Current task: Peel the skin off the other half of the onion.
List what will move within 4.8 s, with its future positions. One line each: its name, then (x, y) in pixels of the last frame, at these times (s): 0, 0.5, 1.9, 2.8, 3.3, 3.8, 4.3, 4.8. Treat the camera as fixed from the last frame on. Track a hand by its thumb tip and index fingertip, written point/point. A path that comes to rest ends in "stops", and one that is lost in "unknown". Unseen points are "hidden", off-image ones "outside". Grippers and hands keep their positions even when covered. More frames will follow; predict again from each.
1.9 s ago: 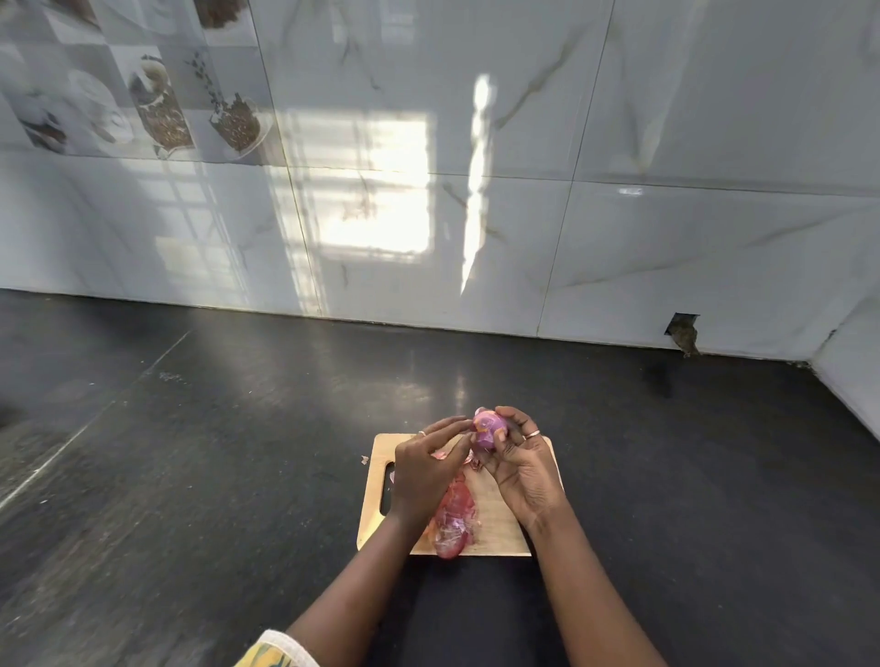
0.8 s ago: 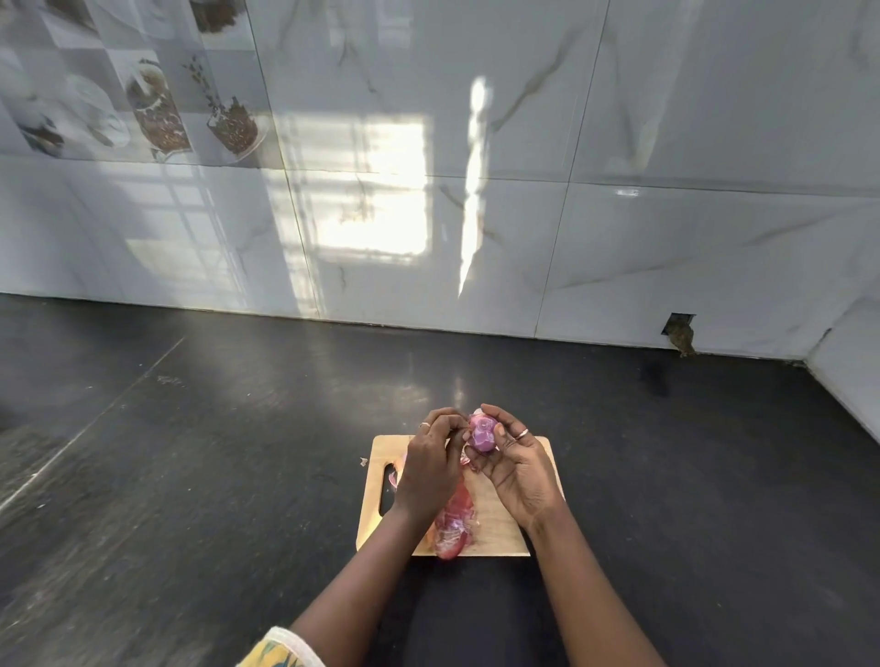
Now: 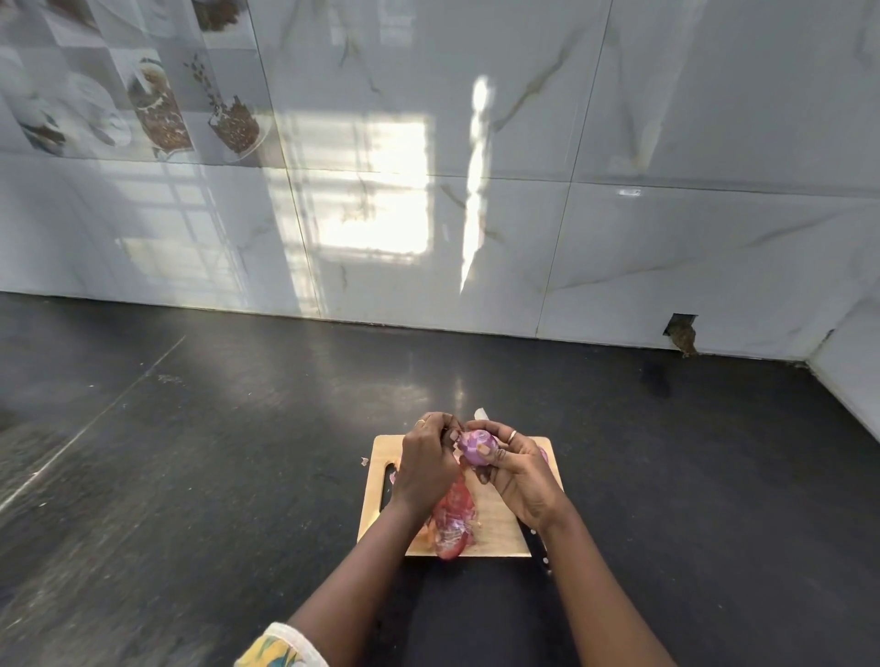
left hand: (441, 436)/(455, 433) (437, 423)/(447, 423) (463, 452)/(464, 431) (466, 446)/(466, 428) (470, 441)/(467, 421) (467, 444)/(469, 430) (466, 435)/(466, 418) (469, 445)/(464, 440)
right hand: (475, 449)/(467, 429) (478, 447)/(477, 417) (473, 459)/(476, 430) (470, 464)/(486, 431) (474, 459)/(491, 426) (470, 467)/(484, 431) (469, 460)/(487, 412) (472, 465)/(479, 420)

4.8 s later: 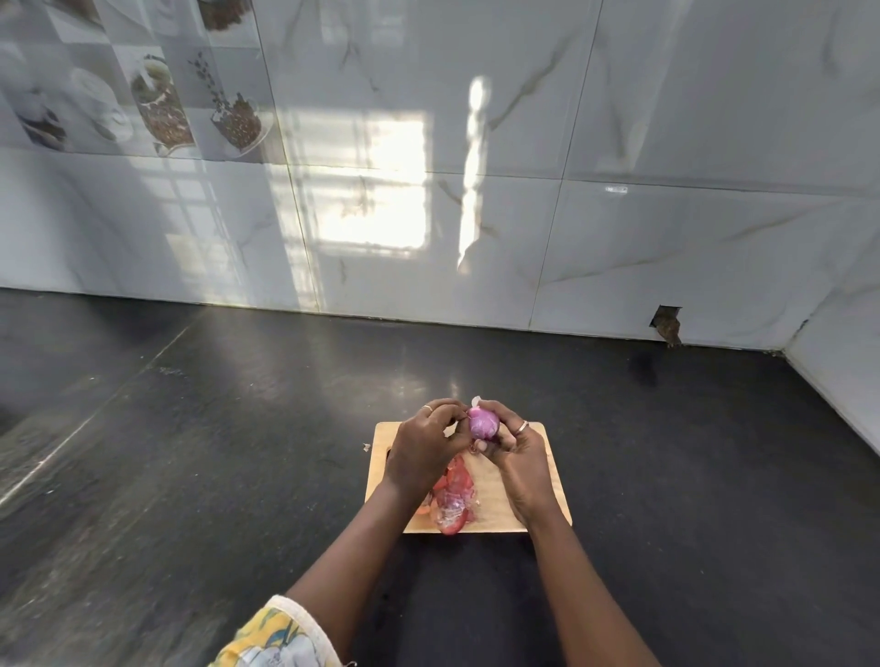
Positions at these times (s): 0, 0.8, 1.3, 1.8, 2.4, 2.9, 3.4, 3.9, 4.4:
left hand: (468, 427)/(463, 422) (464, 421)/(461, 400) (474, 431)/(462, 429) (456, 427)/(474, 422) (474, 424)/(473, 408) (469, 418)/(474, 408) (475, 416)/(474, 404) (475, 410)/(476, 399) (477, 416)/(473, 419)
right hand: (471, 446)/(478, 404) (469, 439)/(483, 403) (476, 445)/(501, 408) (474, 438)/(498, 404) (469, 445)/(486, 409) stops

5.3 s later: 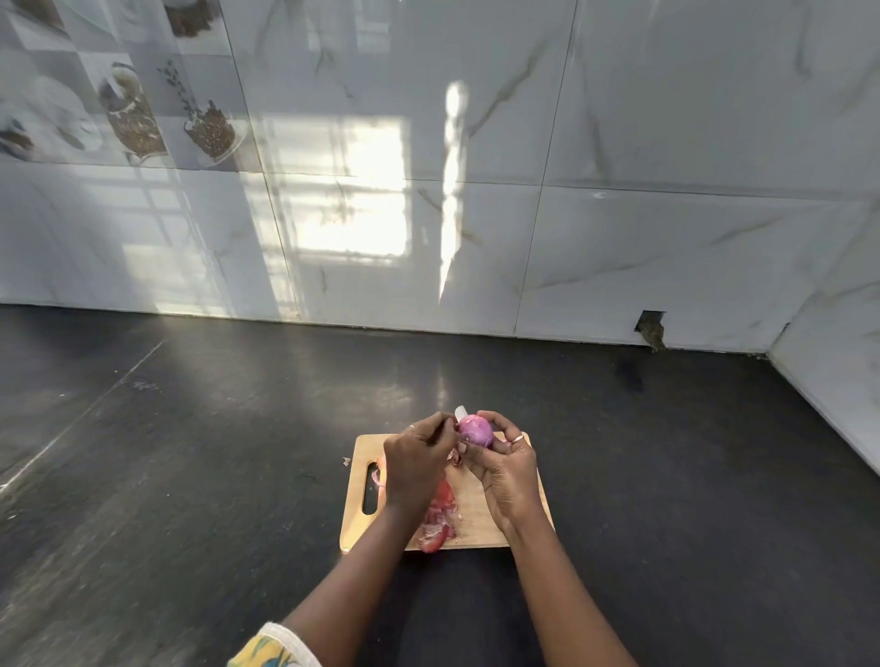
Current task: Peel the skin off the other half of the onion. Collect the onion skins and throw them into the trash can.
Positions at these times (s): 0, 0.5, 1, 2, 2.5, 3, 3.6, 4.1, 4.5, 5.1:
small red onion: (476, 432) (483, 431) (493, 438) (528, 471) stops
left hand: (448, 419)/(454, 425) (446, 424)/(456, 416) (454, 436)/(453, 426) (444, 434)/(444, 433) (430, 434)/(435, 425) (405, 425)/(402, 414) (342, 457)/(349, 446) (364, 436)/(373, 434) (421, 444)/(417, 437) (370, 435)/(380, 424)
right hand: (455, 447)/(474, 415) (461, 447)/(482, 417) (501, 424)/(491, 430) (523, 488)/(524, 462) (493, 437)/(494, 423) (476, 433)/(471, 432) (464, 414)/(456, 412) (472, 407)/(454, 404) (461, 413)/(443, 410) (441, 420)/(428, 427)

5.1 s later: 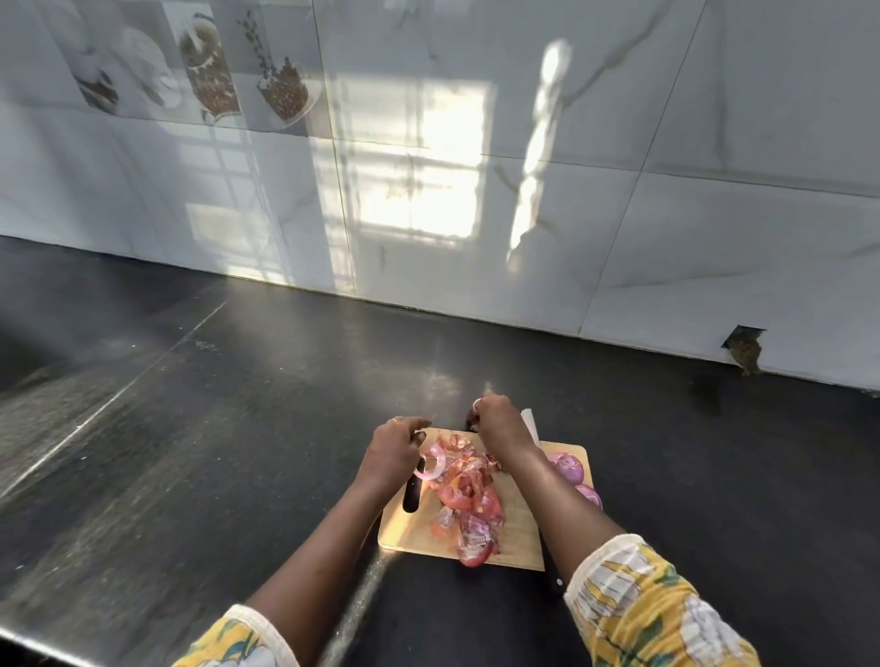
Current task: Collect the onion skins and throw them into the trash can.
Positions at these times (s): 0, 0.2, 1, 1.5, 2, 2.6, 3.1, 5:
pile of onion skins: (465, 495) (465, 495) (465, 495) (459, 493) (465, 482) (467, 474) hidden (422, 441)
left hand: (417, 428)/(428, 417) (406, 423)/(411, 419) (446, 413)/(462, 415) (432, 449)/(430, 419) (473, 554)/(433, 426) (465, 450)/(447, 416) (454, 432)/(472, 432) (414, 421)/(419, 427)
right hand: (491, 421)/(476, 426) (495, 415)/(480, 423) (508, 450)/(489, 444) (459, 597)/(426, 494) (468, 497)/(468, 420) (476, 446)/(496, 420) (466, 435)/(459, 431) (530, 467)/(515, 441)

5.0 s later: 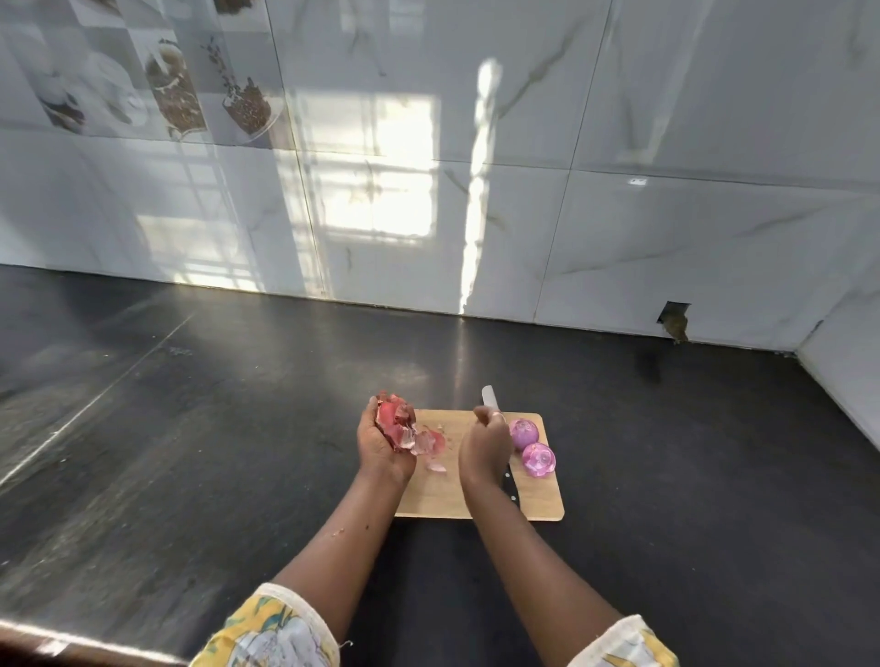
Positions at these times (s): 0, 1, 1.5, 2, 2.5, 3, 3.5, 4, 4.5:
pile of onion skins: (395, 424) (373, 435) (351, 437) (353, 439) (352, 439) (343, 440) (348, 436) (354, 430) (361, 425)
left hand: (385, 399)/(388, 402) (349, 405)/(362, 403) (331, 411)/(341, 409) (333, 414)/(342, 410) (332, 417)/(342, 411) (322, 418)/(330, 412) (327, 414)/(337, 408) (339, 408)/(350, 405) (342, 400)/(351, 394)
right hand: (490, 430)/(477, 411) (428, 419)/(424, 417) (406, 463)/(394, 451) (457, 434)/(436, 433) (452, 420)/(448, 410) (393, 442)/(396, 446) (433, 415)/(425, 418) (459, 417)/(439, 424) (408, 393)/(395, 395)

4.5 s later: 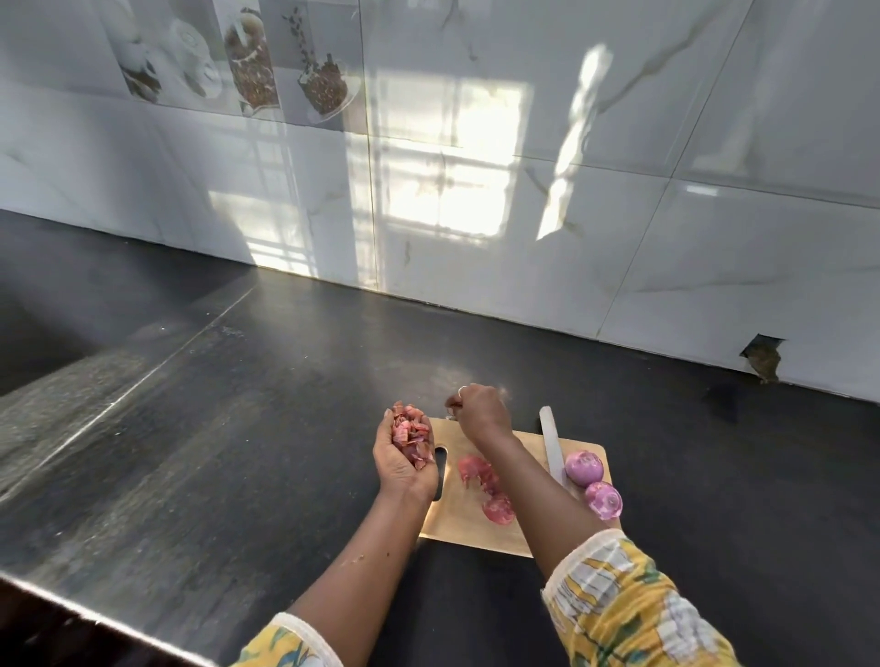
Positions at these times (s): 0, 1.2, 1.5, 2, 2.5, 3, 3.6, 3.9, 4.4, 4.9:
pile of onion skins: (411, 435) (437, 443) (436, 443) (417, 436) (441, 444) (503, 459) (735, 606) outside outside outside
left hand: (396, 408)/(407, 404) (425, 415)/(434, 413) (424, 415)/(434, 415) (401, 409)/(412, 407) (427, 416)/(434, 413) (485, 421)/(507, 426) (744, 572)/(766, 562) outside outside outside
right hand: (461, 405)/(447, 405) (529, 451)/(521, 448) (486, 455)/(514, 430) (460, 469)/(459, 450) (519, 434)/(522, 422) (534, 446)/(533, 436) (741, 579)/(764, 564) outside outside outside

